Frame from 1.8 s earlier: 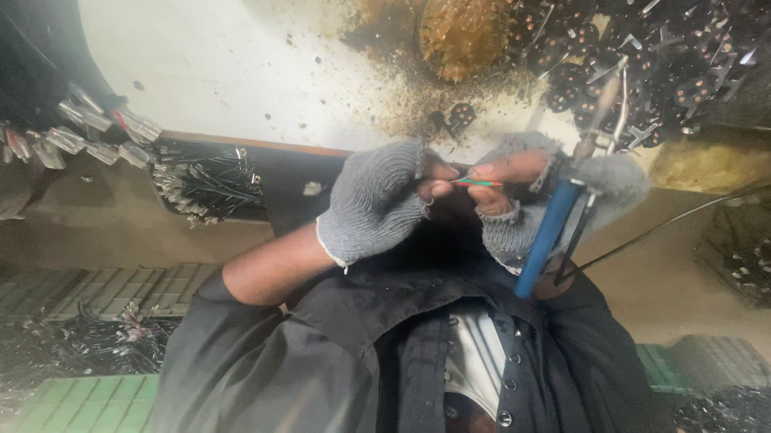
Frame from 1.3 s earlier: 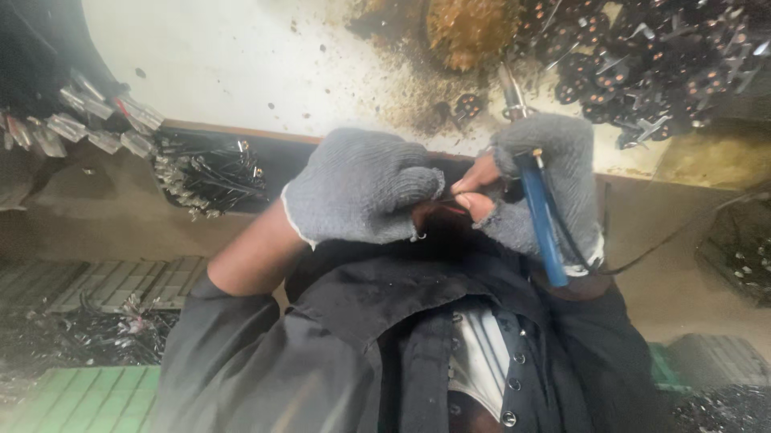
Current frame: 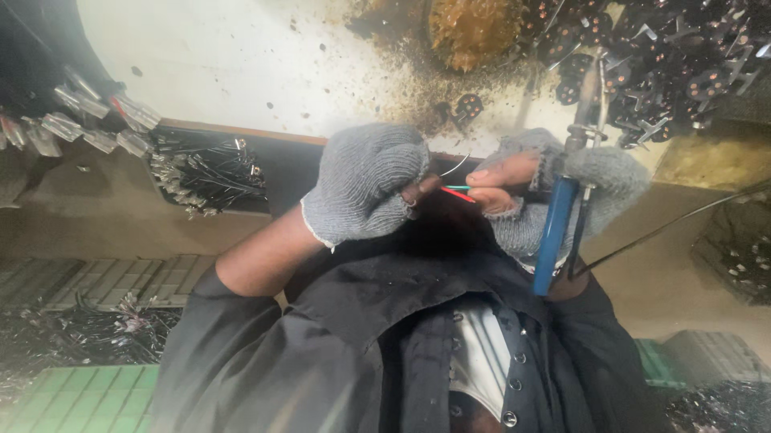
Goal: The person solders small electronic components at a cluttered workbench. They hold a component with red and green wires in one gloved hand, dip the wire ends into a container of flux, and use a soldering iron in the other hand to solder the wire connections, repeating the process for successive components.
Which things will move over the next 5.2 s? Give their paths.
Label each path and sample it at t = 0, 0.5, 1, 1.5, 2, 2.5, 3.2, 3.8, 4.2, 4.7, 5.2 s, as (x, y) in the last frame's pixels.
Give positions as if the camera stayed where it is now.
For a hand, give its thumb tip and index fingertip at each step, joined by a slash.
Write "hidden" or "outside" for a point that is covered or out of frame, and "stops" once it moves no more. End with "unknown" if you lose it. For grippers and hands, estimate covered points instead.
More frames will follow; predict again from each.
blue-handled soldering iron: (565, 190) (548, 177) (554, 176) (532, 181) (551, 178) (558, 161) (543, 161) (532, 154) (520, 151) (540, 201) (506, 208)
black cable with red and green wires: (448, 188) (437, 219) (437, 209) (428, 224) (443, 194) (431, 180) (424, 179) (408, 35) (413, 41) (438, 146) (448, 142)
small black round contact disc: (469, 106) (469, 106) (469, 106) (469, 106) (469, 106) (469, 106) (469, 106) (469, 106) (456, 115) (448, 127) (448, 127)
left hand: (431, 189)/(416, 184) (423, 222)/(414, 210) (418, 209)/(411, 200) (421, 228)/(410, 209) (436, 203)/(441, 190) (438, 189)/(434, 173) (440, 188)/(429, 173) (434, 51)/(401, 37) (431, 59)/(406, 42) (432, 159)/(417, 145) (431, 150)/(418, 147)
right hand: (472, 181)/(483, 173) (461, 190)/(469, 184) (475, 209)/(482, 183) (453, 206)/(463, 196) (463, 197)/(476, 185) (475, 176)/(480, 165) (459, 165)/(473, 161) (499, 125)/(496, 113) (503, 127)/(498, 116) (495, 191)/(480, 166) (469, 211)/(490, 178)

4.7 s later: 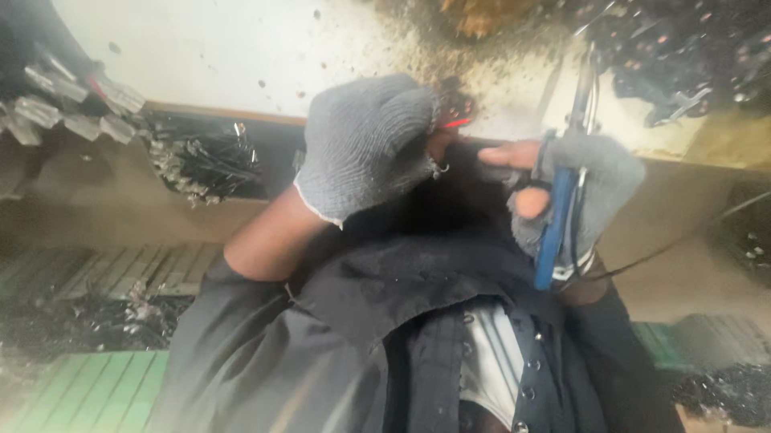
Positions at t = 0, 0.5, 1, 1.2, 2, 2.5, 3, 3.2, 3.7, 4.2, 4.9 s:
blue-handled soldering iron: (564, 183) (523, 191) (502, 194) (502, 193) (501, 196) (528, 183) (552, 134) (545, 131) (578, 157) (571, 160) (561, 161)
black cable with red and green wires: (448, 124) (459, 119) (465, 120) (465, 117) (464, 117) (466, 103) (468, 107) (466, 109) (461, 110) (473, 133) (457, 143)
small black round contact disc: (457, 106) (457, 106) (457, 106) (457, 106) (457, 106) (457, 106) (461, 103) (463, 102) (467, 99) (483, 102) (451, 89)
left hand: (441, 139)/(426, 124) (440, 129)/(427, 126) (443, 137)/(438, 117) (444, 134)/(436, 120) (445, 134)/(439, 119) (446, 117)/(438, 107) (452, 125)/(437, 108) (459, 124)/(438, 112) (445, 123)/(438, 103) (453, 149)/(449, 124) (448, 149)/(432, 139)
right hand: (513, 173)/(495, 146) (482, 195)/(505, 159) (483, 182)/(487, 188) (484, 181)/(487, 188) (483, 180)/(487, 194) (500, 159)/(511, 158) (483, 133)/(484, 115) (487, 112)/(490, 96) (491, 147)/(508, 136) (486, 153)/(499, 145) (473, 141)/(476, 138)

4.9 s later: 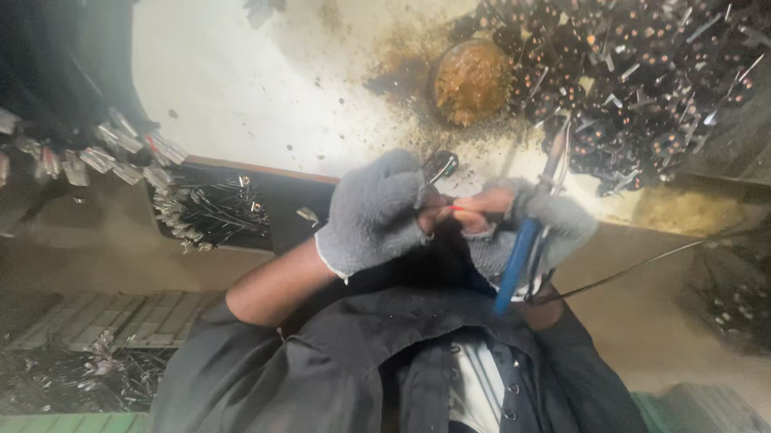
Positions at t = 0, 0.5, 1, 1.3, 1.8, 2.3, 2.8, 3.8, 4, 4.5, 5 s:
blue-handled soldering iron: (532, 224) (537, 203) (537, 209) (533, 222) (494, 213) (500, 207) (505, 212) (476, 241) (486, 246) (477, 246) (479, 245)
black cable with red and green wires: (447, 206) (429, 96) (432, 112) (426, 214) (437, 183) (438, 178) (441, 175) stops
small black round contact disc: (443, 164) (424, 53) (418, 68) (445, 182) (444, 176) (440, 170) (441, 166) stops
left hand: (440, 210)/(427, 201) (439, 101)/(424, 98) (438, 117)/(419, 117) (436, 229)/(420, 216) (431, 194)/(416, 189) (422, 194)/(410, 183) (428, 182)/(416, 178) (437, 188)/(421, 181) (437, 187)/(423, 178) stops
right hand: (459, 204)/(462, 202) (488, 157)/(489, 149) (484, 169)/(487, 156) (467, 188)/(469, 172) (453, 184)/(454, 163) (452, 195)/(461, 170) (456, 207)/(471, 178) (463, 244)/(470, 249) (466, 235)/(478, 235) (472, 240)/(475, 247) (462, 241)/(472, 239)

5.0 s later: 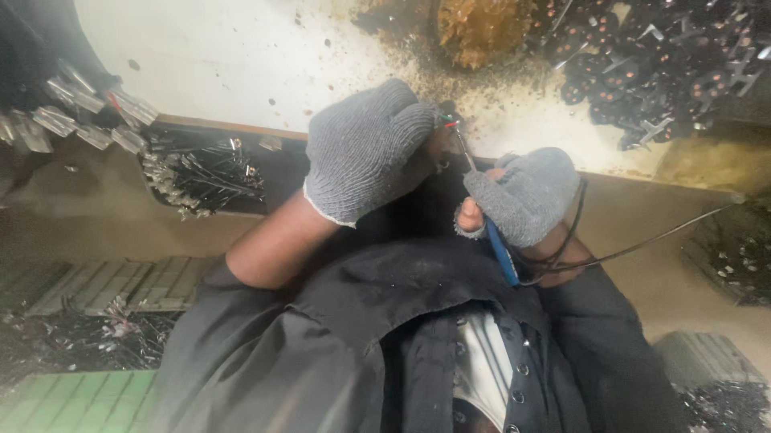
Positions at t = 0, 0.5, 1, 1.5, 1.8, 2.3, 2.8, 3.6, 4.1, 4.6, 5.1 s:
blue-handled soldering iron: (484, 204) (652, 137) (564, 164) (533, 159) (512, 171) (510, 171) (512, 168) (506, 159) (520, 155) (542, 186) (536, 177)
black cable with red and green wires: (447, 124) (446, 121) (447, 120) (447, 118) (446, 118) (448, 120) (442, 119) (409, 125) hidden hidden hidden
small black round contact disc: hidden (578, 86) (469, 134) (467, 132) (474, 124) (485, 111) (482, 103) (485, 95) (471, 113) (459, 129) (447, 144)
left hand: (434, 137)/(421, 131) (435, 125)/(417, 133) (438, 126)/(419, 130) (438, 128)/(423, 124) (436, 136)/(423, 124) (437, 134)/(430, 120) (443, 128)/(421, 123) (364, 162)/(370, 127) unknown
right hand: (466, 200)/(477, 198) (584, 95)/(619, 95) (511, 131)/(509, 121) (464, 139)/(490, 137) (471, 144)/(479, 145) (475, 158)/(490, 148) (488, 108)/(481, 125) (458, 137)/(458, 120) (476, 107)/(493, 101) (472, 138)/(477, 127) (491, 140)/(491, 118)

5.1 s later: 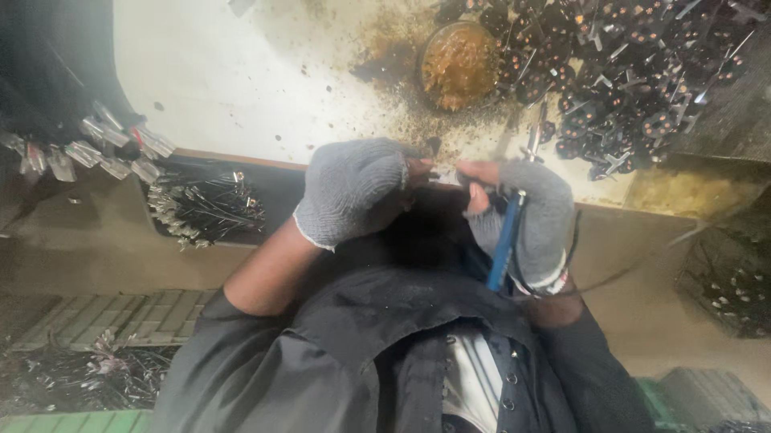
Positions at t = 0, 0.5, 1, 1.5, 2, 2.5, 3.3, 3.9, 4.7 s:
blue-handled soldering iron: (516, 204) (478, 222) (467, 220) (464, 218) (454, 214) (460, 215) (513, 222) (577, 170) (547, 198)
small black round contact disc: (436, 176) (425, 146) (430, 155) (427, 156) (425, 155) (427, 147) (428, 146) (434, 150) (434, 150)
left hand: (411, 185)/(425, 168) (415, 152)/(423, 135) (418, 171)/(438, 140) (418, 162)/(434, 142) (421, 155)/(429, 141) (424, 154)/(411, 153) (424, 158)/(422, 156) (430, 193)/(419, 191) (438, 194)/(456, 172)
right hand: (475, 172)/(474, 153) (458, 207)/(470, 218) (444, 218)/(454, 214) (439, 222)/(452, 211) (434, 223)/(453, 211) (442, 225)/(459, 220) (481, 242)/(481, 212) (535, 156)/(568, 139) (477, 203)/(497, 172)

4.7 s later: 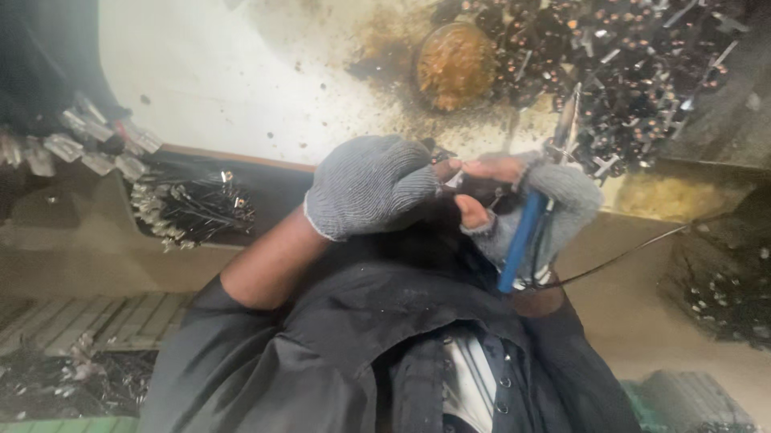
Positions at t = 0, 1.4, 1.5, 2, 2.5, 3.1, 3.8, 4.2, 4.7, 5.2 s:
blue-handled soldering iron: (537, 198) (480, 174) (480, 174) (499, 193) (485, 216) (522, 215) (527, 231) (531, 209) (529, 206) (490, 187)
black cable with red and green wires: hidden hidden hidden hidden (422, 213) (433, 219) (424, 228) (430, 215) (433, 209) (409, 84)
left hand: (431, 194)/(449, 172) (2, 66)/outside (2, 49)/outside (236, 161)/(227, 161) (400, 246)/(408, 191) (424, 233)/(408, 216) (424, 241)/(411, 230) (429, 222)/(422, 208) (427, 217)/(417, 203) (426, 92)/(397, 78)
right hand: (469, 202)/(489, 172) (420, 160)/(448, 162) (421, 158)/(448, 164) (430, 175)/(452, 167) (427, 217)/(426, 206) (442, 223)/(453, 210) (438, 240)/(445, 227) (447, 221)/(456, 213) (450, 206)/(457, 202) (470, 169)/(474, 158)

